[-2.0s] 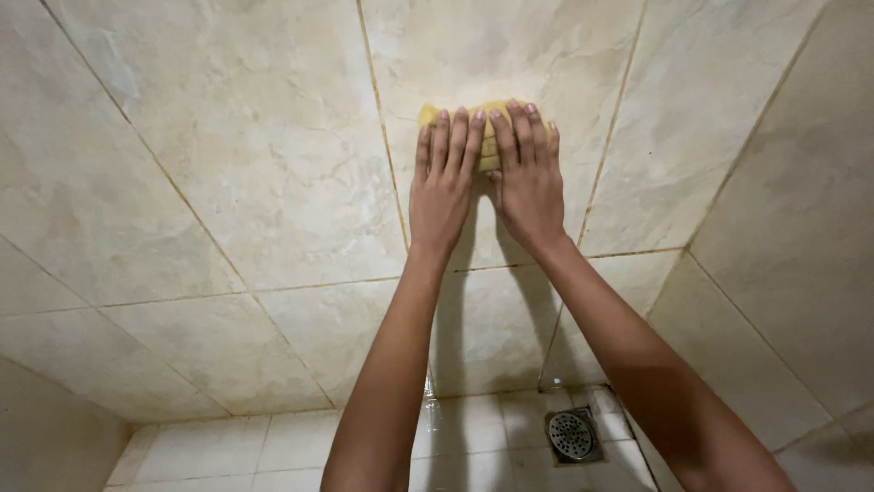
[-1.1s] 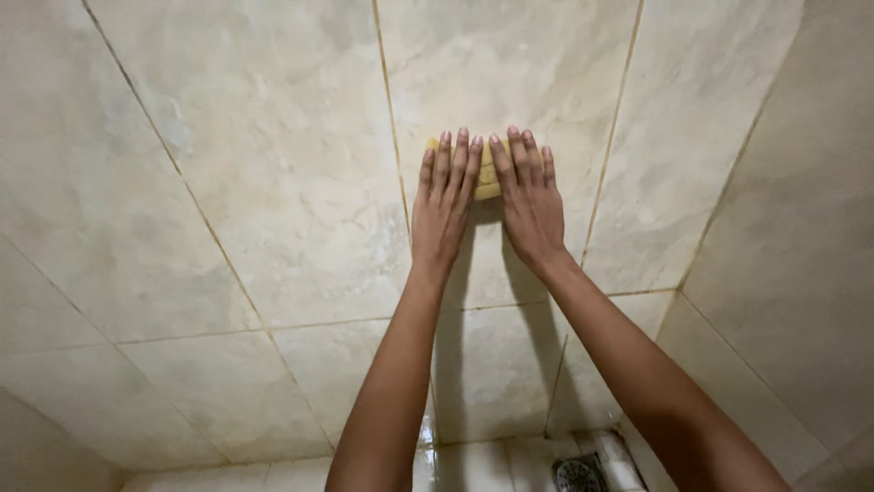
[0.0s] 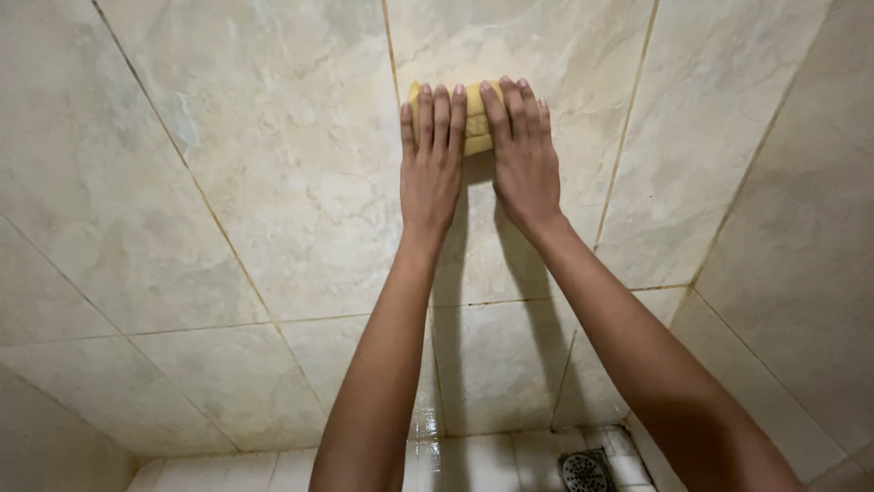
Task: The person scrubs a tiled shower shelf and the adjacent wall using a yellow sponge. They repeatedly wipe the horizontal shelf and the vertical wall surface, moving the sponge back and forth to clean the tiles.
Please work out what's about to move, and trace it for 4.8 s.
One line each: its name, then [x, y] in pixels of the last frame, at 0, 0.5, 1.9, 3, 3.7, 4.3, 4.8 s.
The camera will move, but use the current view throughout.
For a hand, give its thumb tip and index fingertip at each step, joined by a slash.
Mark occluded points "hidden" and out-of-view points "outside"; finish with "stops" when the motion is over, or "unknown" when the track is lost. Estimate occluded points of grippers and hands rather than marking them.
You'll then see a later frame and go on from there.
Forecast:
yellow sponge: [472, 119] [463, 180] [468, 141] [468, 242] [479, 231] [476, 141] [480, 179]
left hand: [450, 145]/[455, 88] [444, 207]/[445, 156] [440, 163]/[455, 110] [450, 262]/[453, 220] [453, 248]/[464, 203] [436, 157]/[453, 110] [448, 199]/[462, 152]
right hand: [504, 145]/[490, 85] [494, 202]/[477, 152] [496, 157]/[483, 108] [490, 258]/[481, 218] [502, 238]/[490, 201] [505, 150]/[490, 104] [502, 196]/[492, 150]

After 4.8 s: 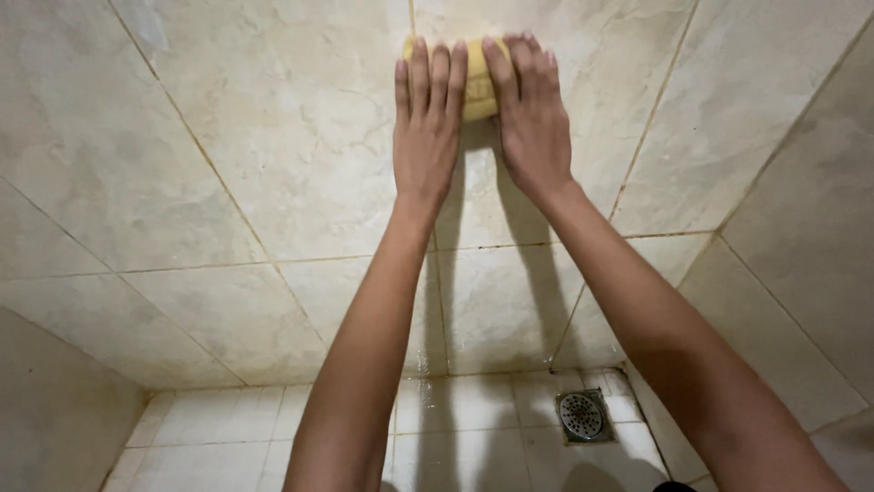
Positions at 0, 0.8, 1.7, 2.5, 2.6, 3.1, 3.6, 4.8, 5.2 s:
yellow sponge: [477, 79] [479, 186] [473, 127] [468, 119] [469, 132] [467, 193] [473, 199] [450, 123] [450, 176]
left hand: [440, 107]/[454, 43] [461, 209]/[461, 165] [439, 150]/[450, 87] [436, 146]/[440, 80] [439, 158]/[442, 95] [445, 216]/[444, 165] [446, 219]/[452, 166] [417, 152]/[427, 94] [429, 202]/[432, 151]
right hand: [502, 102]/[490, 38] [501, 202]/[491, 163] [513, 143]/[489, 85] [507, 141]/[484, 77] [505, 153]/[486, 92] [497, 212]/[484, 164] [508, 212]/[490, 165] [462, 154]/[462, 92] [459, 203]/[464, 150]

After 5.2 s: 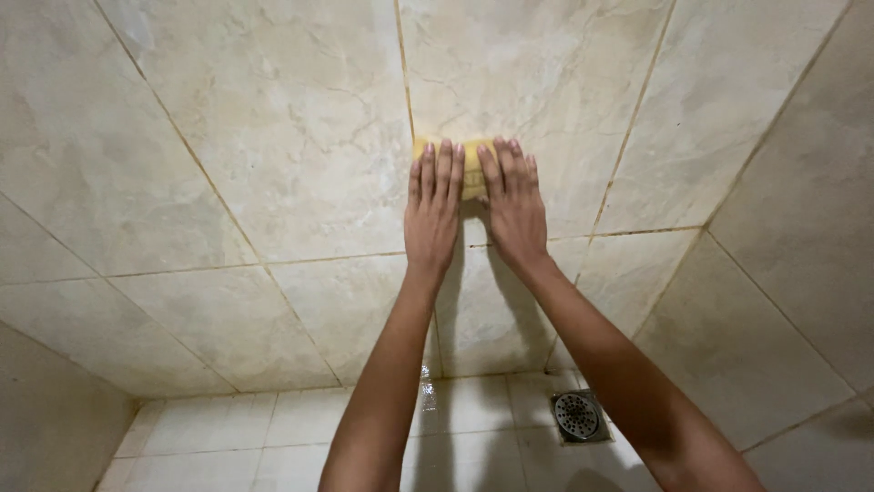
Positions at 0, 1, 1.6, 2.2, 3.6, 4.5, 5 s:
yellow sponge: [471, 169] [482, 140] [485, 166] [472, 204] [468, 84] [465, 134] [464, 140]
left hand: [451, 194]/[457, 146] [447, 159]/[462, 102] [464, 189]/[467, 139] [453, 226]/[454, 182] [437, 110]/[439, 45] [441, 163]/[442, 105] [441, 161]/[441, 107]
right hand: [478, 195]/[486, 145] [511, 153]/[497, 101] [508, 184]/[501, 138] [497, 221]/[485, 179] [504, 112]/[485, 42] [501, 156]/[482, 102] [503, 155]/[482, 103]

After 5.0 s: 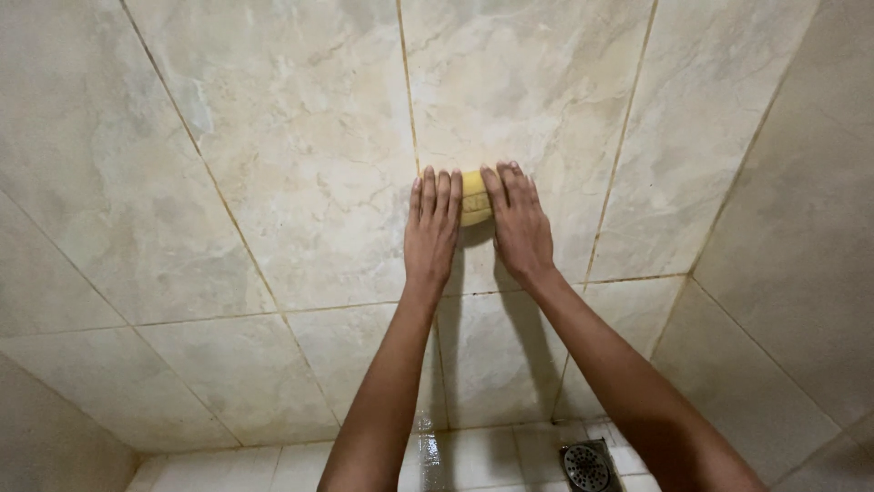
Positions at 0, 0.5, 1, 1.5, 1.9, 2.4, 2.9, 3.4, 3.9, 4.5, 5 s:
yellow sponge: [472, 198] [480, 121] [484, 117] [484, 168] [482, 170] [490, 128] [485, 96] [485, 123] [476, 150] [473, 184] [470, 149]
left hand: [451, 216]/[452, 169] [447, 143]/[455, 85] [450, 140]/[461, 82] [460, 188]/[465, 140] [453, 189]/[461, 138] [456, 144]/[468, 90] [448, 117]/[460, 58] [452, 145]/[460, 91] [445, 172]/[452, 120] [448, 201]/[452, 153] [441, 162]/[448, 115]
right hand: [507, 212]/[489, 167] [515, 136]/[497, 82] [520, 135]/[502, 78] [517, 186]/[503, 137] [516, 183]/[498, 136] [524, 138]/[509, 89] [518, 111]/[503, 56] [519, 143]/[503, 89] [510, 169]/[494, 118] [502, 197]/[491, 154] [502, 163]/[488, 117]

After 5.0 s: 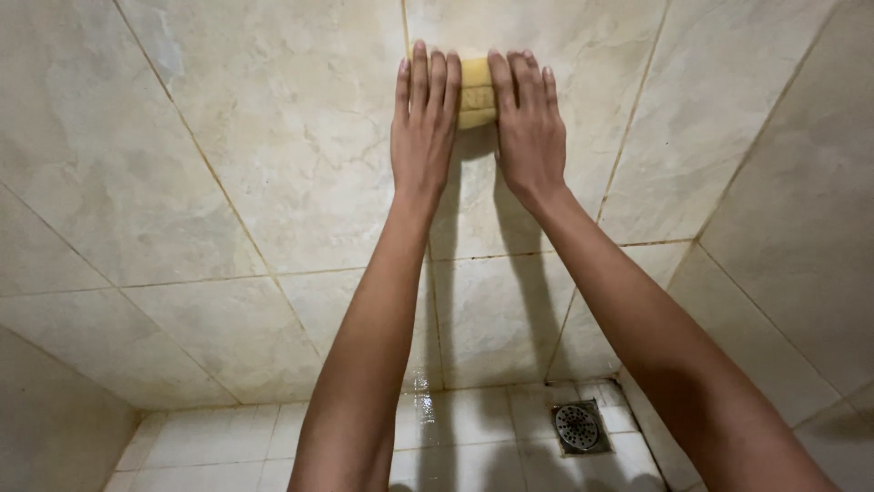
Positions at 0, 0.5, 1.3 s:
yellow sponge: [475, 93] [485, 120] [486, 163]
left hand: [441, 110]/[448, 50] [451, 144]/[459, 85] [454, 179]/[460, 126]
right hand: [513, 110]/[498, 51] [517, 138]/[506, 83] [520, 178]/[506, 127]

